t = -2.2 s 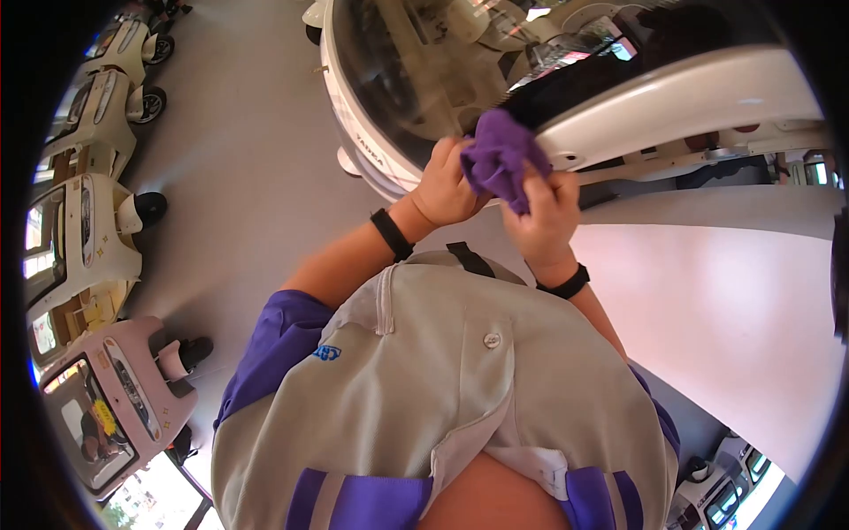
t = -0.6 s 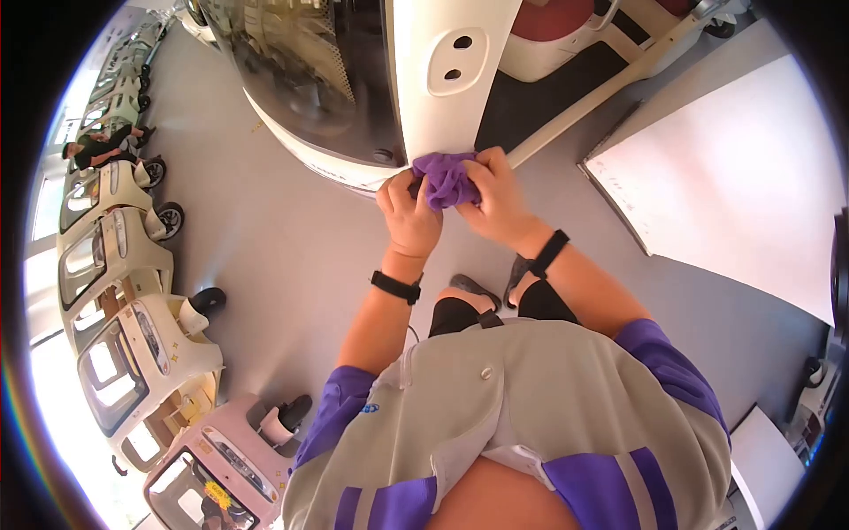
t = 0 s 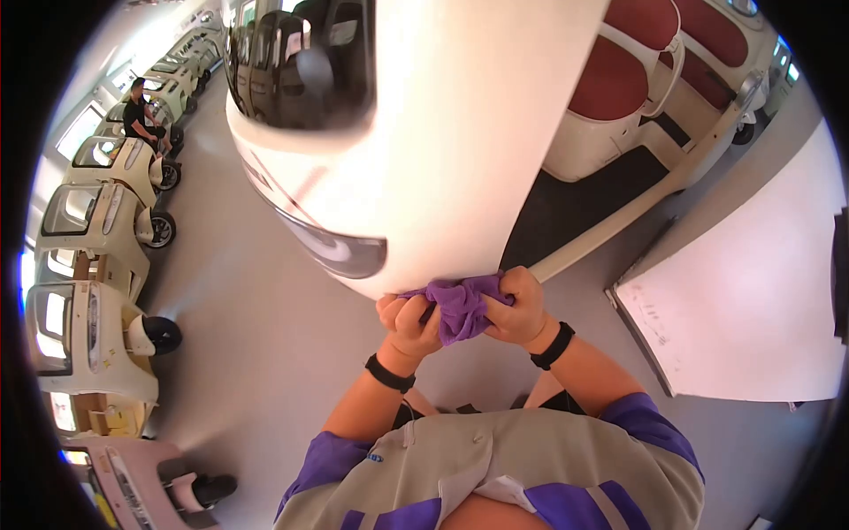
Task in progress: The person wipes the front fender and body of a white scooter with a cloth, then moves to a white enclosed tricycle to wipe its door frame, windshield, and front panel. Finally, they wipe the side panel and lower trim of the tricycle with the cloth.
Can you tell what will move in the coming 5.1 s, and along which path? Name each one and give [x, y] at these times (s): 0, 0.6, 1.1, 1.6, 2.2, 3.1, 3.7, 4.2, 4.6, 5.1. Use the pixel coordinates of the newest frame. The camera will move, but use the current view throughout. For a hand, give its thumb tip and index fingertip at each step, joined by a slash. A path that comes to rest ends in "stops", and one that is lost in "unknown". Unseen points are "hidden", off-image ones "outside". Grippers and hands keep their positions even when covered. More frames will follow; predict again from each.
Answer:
purple cleaning cloth: [460, 305] [429, 259] [420, 298] [354, 304] [355, 301] [467, 312] [470, 314] [360, 295] [358, 312] [340, 297]
left hand: [446, 303]/[448, 296] [402, 279]/[388, 261] [413, 303]/[394, 290] [372, 301]/[355, 288] [371, 289]/[356, 277] [460, 323]/[462, 306] [466, 320]/[467, 307] [391, 299]/[364, 278] [378, 317]/[367, 300] [375, 286]/[362, 274]
right hand: [467, 313]/[465, 299] [471, 273]/[459, 255] [448, 309]/[429, 299] [382, 326]/[350, 311] [380, 326]/[358, 323] [490, 317]/[484, 315] [481, 317]/[482, 312] [387, 315]/[357, 310] [389, 334]/[364, 322] [359, 318]/[338, 311]

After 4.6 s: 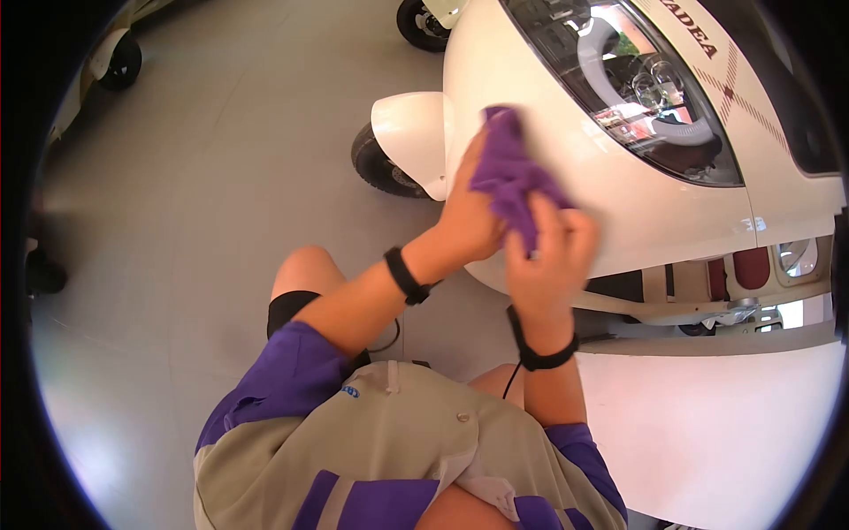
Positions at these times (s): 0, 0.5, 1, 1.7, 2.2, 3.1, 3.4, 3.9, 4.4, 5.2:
purple cleaning cloth: [513, 176] [448, 142] [556, 200] [457, 257] [449, 254] [490, 290] [544, 288] [553, 321] [534, 282] [544, 309]
left hand: [533, 202]/[538, 175] [484, 171]/[477, 149] [545, 217]/[552, 173] [462, 269]/[459, 257] [447, 257]/[449, 250] [479, 289]/[484, 279] [529, 303]/[532, 286] [543, 329]/[537, 324] [530, 310]/[528, 303] [544, 310]/[544, 305]
right hand: [519, 229]/[532, 193] [464, 182]/[455, 152] [560, 256]/[582, 236] [474, 285]/[468, 269] [451, 278]/[461, 268] [516, 295]/[518, 293] [560, 295]/[575, 289] [569, 316]/[573, 315] [538, 285]/[544, 272] [555, 296]/[553, 287]

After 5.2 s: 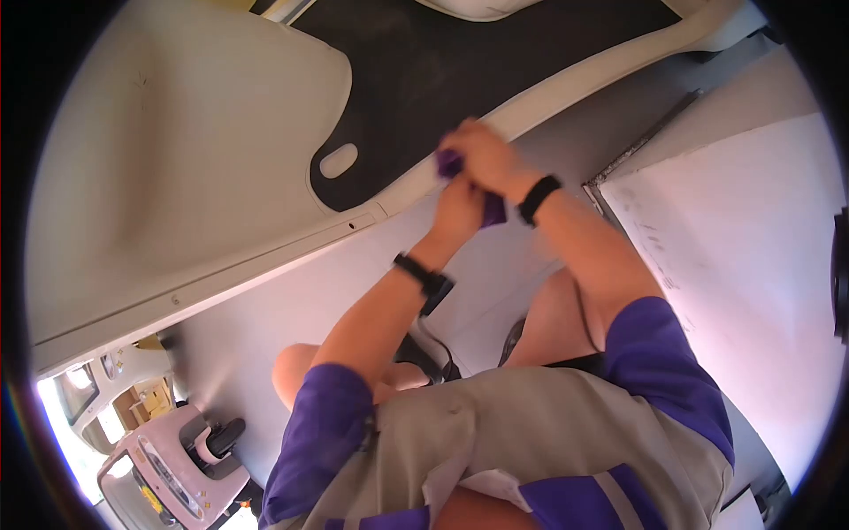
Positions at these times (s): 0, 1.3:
purple cleaning cloth: [472, 185] [553, 129]
left hand: [478, 184]/[480, 173] [542, 153]/[538, 157]
right hand: [466, 157]/[450, 151] [572, 109]/[568, 86]

